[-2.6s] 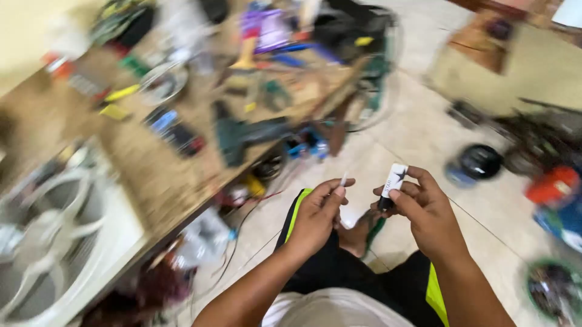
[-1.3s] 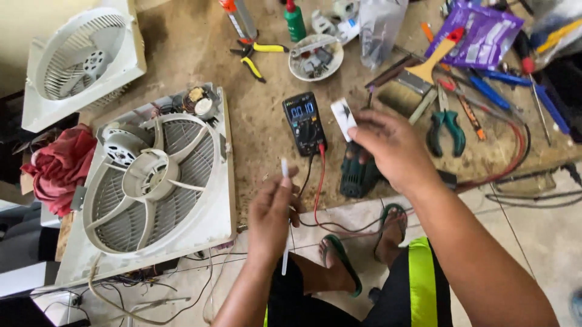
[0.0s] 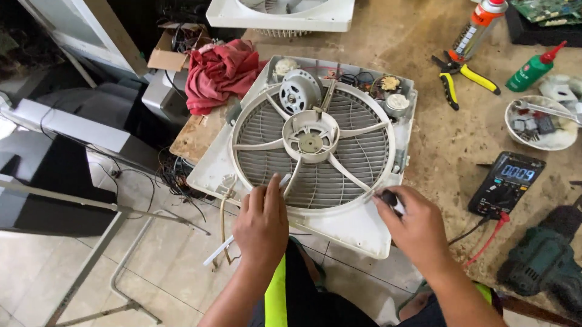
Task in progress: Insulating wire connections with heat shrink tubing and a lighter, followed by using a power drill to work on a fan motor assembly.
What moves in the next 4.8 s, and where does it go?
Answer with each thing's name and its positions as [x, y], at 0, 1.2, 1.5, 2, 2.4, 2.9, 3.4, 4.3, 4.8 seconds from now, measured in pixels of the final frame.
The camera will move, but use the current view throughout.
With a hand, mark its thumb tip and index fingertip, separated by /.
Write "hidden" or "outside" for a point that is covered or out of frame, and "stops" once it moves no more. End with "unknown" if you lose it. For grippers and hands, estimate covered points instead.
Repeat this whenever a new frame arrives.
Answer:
white lighter with black star: [394, 202] [314, 273] [424, 224] [467, 180] [432, 135] [447, 168] [440, 177] [434, 151] [441, 146]
translucent glue stick: [247, 221] [207, 162] [202, 156] [182, 228] [177, 186] [172, 140] [317, 153] [398, 135] [403, 125]
white fan housing with motor and wiring: [309, 153] [313, 147] [311, 149] [313, 147] [315, 142] [310, 141] [317, 132] stops
left hand: [280, 191]/[276, 178] [237, 154]/[240, 142] [239, 147]/[241, 139] [219, 151]/[216, 150] [221, 136]/[221, 137] [232, 91]/[225, 97] [386, 146]/[399, 139] [405, 135]/[410, 126] [418, 143]/[413, 138]
right hand: [373, 202]/[379, 196] [315, 278]/[301, 241] [419, 226]/[414, 205] [446, 172]/[442, 167] [416, 133]/[419, 135] [429, 165]/[434, 167] [424, 173]/[434, 178] [442, 134]/[427, 158] [481, 120]/[424, 150]

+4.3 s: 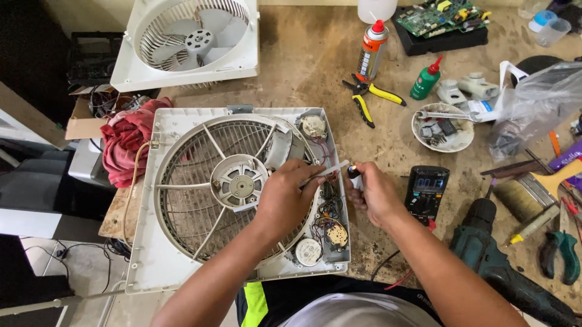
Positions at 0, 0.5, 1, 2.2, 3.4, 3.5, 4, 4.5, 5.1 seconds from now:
translucent glue stick: [314, 178] [315, 169] [329, 166] [306, 185] [309, 179] [309, 179] [314, 178] [309, 182] [309, 181]
left hand: [320, 177]/[323, 167] [332, 183]/[328, 179] [349, 176]/[345, 178] [329, 172]/[328, 171] stops
right hand: [358, 162]/[352, 187] [379, 150]/[343, 184] [388, 156]/[333, 167] [360, 163]/[349, 186] stops

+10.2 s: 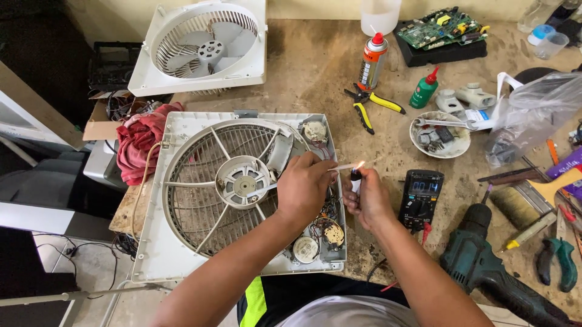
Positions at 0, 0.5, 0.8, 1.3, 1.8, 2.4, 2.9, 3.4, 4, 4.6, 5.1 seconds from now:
white lighter with black star: [356, 183] [356, 182] [365, 172] [355, 177] stops
translucent glue stick: [311, 177] [310, 179] [307, 181] [327, 218] [271, 173] [262, 187] [262, 183] [260, 180] [263, 183] [260, 173] [434, 101]
white fan housing with motor and wiring: [243, 191] [243, 191] [243, 191] [243, 191] [243, 191] [254, 185] [253, 185] [253, 186] [254, 185] [248, 186] [246, 188]
left hand: [333, 169]/[333, 166] [331, 171]/[331, 167] [325, 170]/[330, 165] [305, 207]/[294, 209] [228, 224]/[208, 219] [149, 239]/[135, 240] [149, 239]/[135, 239] [147, 239]/[137, 238] [147, 239]/[137, 239] [141, 244]/[119, 247] [247, 204]/[242, 202]
right hand: [362, 166]/[351, 186] [360, 170]/[351, 187] [376, 158]/[353, 177] [315, 193]/[308, 189] [251, 180]/[249, 176] [238, 190]/[240, 187] [238, 184]/[239, 181] [235, 184]/[237, 181] [238, 189]/[240, 184] [237, 181]/[235, 176] [419, 72]/[421, 58]

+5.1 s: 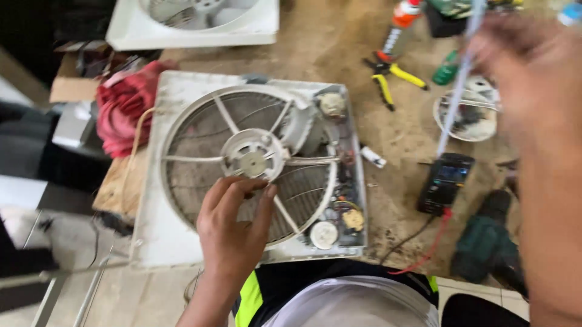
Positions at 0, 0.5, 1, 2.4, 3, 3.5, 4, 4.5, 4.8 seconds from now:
translucent glue stick: [461, 77] [459, 110] [420, 100] stops
left hand: [270, 188]/[263, 186] [293, 192]/[285, 189] [295, 181]/[286, 186] [157, 175]/[139, 171] [152, 194]/[138, 186] [155, 196]/[137, 186] stops
right hand: [473, 40]/[480, 22] [449, 108]/[449, 105] [392, 180]/[392, 191] [233, 164]/[238, 162] [230, 162]/[235, 160] [230, 162]/[235, 163] [226, 163]/[233, 164] [228, 168]/[233, 167] [229, 162]/[231, 161]

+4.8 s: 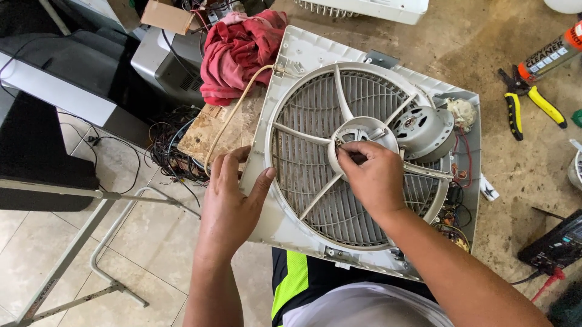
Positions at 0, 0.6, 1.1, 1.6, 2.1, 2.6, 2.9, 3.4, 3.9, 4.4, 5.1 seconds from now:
translucent glue stick: [577, 145] [577, 145] [577, 145] [577, 145] [577, 145] [577, 145] [577, 145] [577, 145] [577, 145] outside [457, 171]
left hand: [273, 170]/[248, 150] [275, 171]/[248, 150] [303, 158]/[280, 137] [339, 170]/[324, 150] [342, 169]/[326, 151] [342, 167]/[324, 151] [341, 167]/[326, 151] [342, 165]/[325, 149] [354, 170]/[342, 152] [444, 190]/[434, 174] [488, 163]/[483, 161]
right hand: [340, 150]/[341, 149] [342, 151]/[339, 149] [349, 148]/[348, 144] [342, 145]/[347, 142] [344, 145]/[348, 142] [343, 145]/[348, 142] [344, 148]/[351, 141] [339, 149]/[351, 140] [512, 131]/[513, 113] outside [519, 184]/[509, 171]

